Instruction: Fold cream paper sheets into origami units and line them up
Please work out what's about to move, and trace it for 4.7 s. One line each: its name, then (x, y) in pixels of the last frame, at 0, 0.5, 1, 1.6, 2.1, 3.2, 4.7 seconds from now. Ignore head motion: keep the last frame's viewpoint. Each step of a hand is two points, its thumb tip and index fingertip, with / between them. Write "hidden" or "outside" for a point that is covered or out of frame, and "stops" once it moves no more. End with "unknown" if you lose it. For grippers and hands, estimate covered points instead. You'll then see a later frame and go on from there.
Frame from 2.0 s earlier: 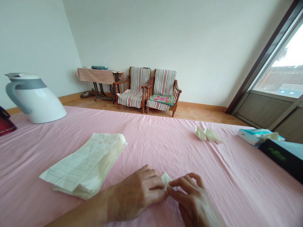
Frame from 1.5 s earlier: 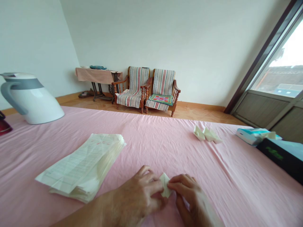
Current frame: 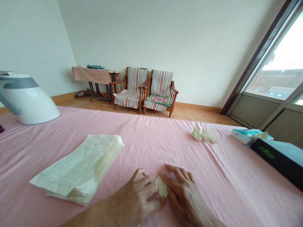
cream origami paper boat: (161, 186) (164, 184) (159, 185) (161, 183) (161, 183) (161, 189) (160, 174)
left hand: (156, 212)/(166, 206) (154, 204)/(164, 207) (159, 183)/(160, 190) (158, 185)/(164, 189) (156, 187)/(162, 193) (158, 185)/(163, 191) (142, 165)/(142, 171)
right hand: (171, 187)/(160, 175) (169, 188)/(169, 184) (167, 184)/(168, 187) (169, 187)/(165, 190) (170, 192)/(163, 197) (168, 187)/(164, 193) (182, 178)/(181, 181)

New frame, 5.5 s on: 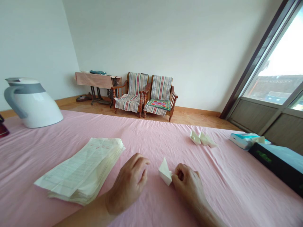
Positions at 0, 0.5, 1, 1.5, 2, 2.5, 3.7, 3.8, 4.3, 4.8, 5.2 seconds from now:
cream origami paper boat: (165, 173) (161, 181) (163, 179) (163, 179) (161, 175) (162, 180) (160, 178) (161, 179) (163, 179) (160, 177) (157, 177)
left hand: (143, 171)/(150, 171) (150, 185)/(162, 172) (149, 180)/(150, 187) (150, 182)/(152, 182) (150, 181)/(151, 185) (150, 183)/(150, 185) (149, 177)/(154, 178) (152, 180)/(155, 185) (154, 187)/(162, 182) (153, 187)/(158, 187) (152, 188)/(156, 187)
right hand: (178, 177)/(177, 180) (176, 178)/(175, 181) (180, 182)/(179, 184) (181, 178)/(181, 182) (179, 182)/(172, 167) (180, 181)/(172, 178) (173, 178)/(172, 177) (173, 178)/(172, 176) (178, 178)/(171, 175) (172, 195)/(158, 183) (171, 195)/(157, 181)

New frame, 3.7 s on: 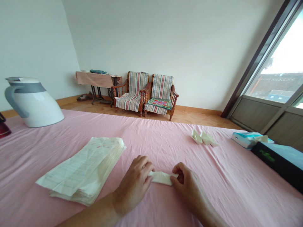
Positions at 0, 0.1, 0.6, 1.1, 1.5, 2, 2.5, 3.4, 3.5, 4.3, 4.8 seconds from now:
left hand: (150, 176)/(155, 177) (153, 179)/(157, 184) (155, 187)/(164, 182) (154, 187)/(160, 187) (154, 188)/(158, 187) (153, 188)/(153, 194) (150, 187)/(152, 194) (152, 190)/(154, 193) (152, 190)/(153, 194) (147, 186)/(152, 191) (152, 183)/(160, 183)
right hand: (175, 177)/(173, 176) (175, 177)/(174, 176) (180, 178)/(172, 175) (174, 195)/(159, 183) (173, 194)/(158, 181) (173, 196)/(160, 181) (179, 193)/(168, 181) (174, 197)/(166, 186) (175, 198)/(166, 185) (173, 184)/(173, 169) (175, 187)/(168, 175)

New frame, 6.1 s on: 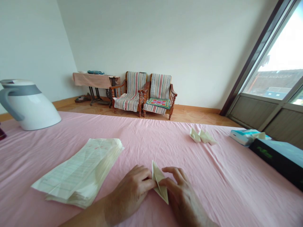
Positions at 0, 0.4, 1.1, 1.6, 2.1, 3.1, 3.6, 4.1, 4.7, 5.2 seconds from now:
cream origami paper boat: (160, 183) (160, 183) (159, 184) (159, 183) (157, 182) (156, 177) (183, 139) (184, 133) (186, 134) (186, 134)
left hand: (155, 185)/(161, 190) (155, 184)/(157, 190) (151, 185)/(156, 190) (148, 186)/(154, 191) (145, 184)/(152, 188) (143, 176)/(149, 177) (140, 178)/(150, 168) (138, 179)/(150, 167) (141, 177)/(149, 180) (142, 179)/(149, 183)
right hand: (171, 185)/(160, 189) (168, 184)/(160, 189) (166, 185)/(161, 190) (167, 185)/(158, 187) (167, 203)/(167, 199) (169, 192)/(167, 201) (184, 143)/(186, 141) (184, 137)/(187, 133) (172, 159)/(171, 160) (186, 139)/(189, 136)

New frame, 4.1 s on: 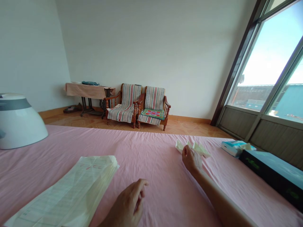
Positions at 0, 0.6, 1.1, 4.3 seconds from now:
left hand: (135, 203)/(148, 188) (139, 200)/(148, 202) (140, 202)/(147, 207) (140, 200)/(147, 206)
right hand: (181, 151)/(183, 147) (171, 176)/(169, 178) (182, 153)/(185, 150) (194, 154)/(198, 152)

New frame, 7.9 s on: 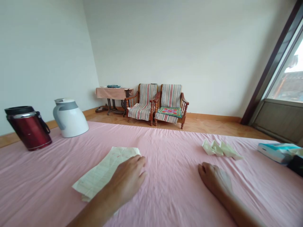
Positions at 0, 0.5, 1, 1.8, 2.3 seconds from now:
creased cream lined paper sheet: (104, 172) (108, 170) (107, 171) (150, 196) (160, 198)
left hand: (143, 171)/(144, 173) (127, 171)/(127, 165) (123, 161)/(125, 166) (143, 167)/(148, 166) (148, 175)/(158, 176)
right hand: (201, 166)/(203, 174) (200, 166)/(204, 174) (201, 165)/(203, 174) (184, 190)/(175, 182) (187, 183)/(179, 178)

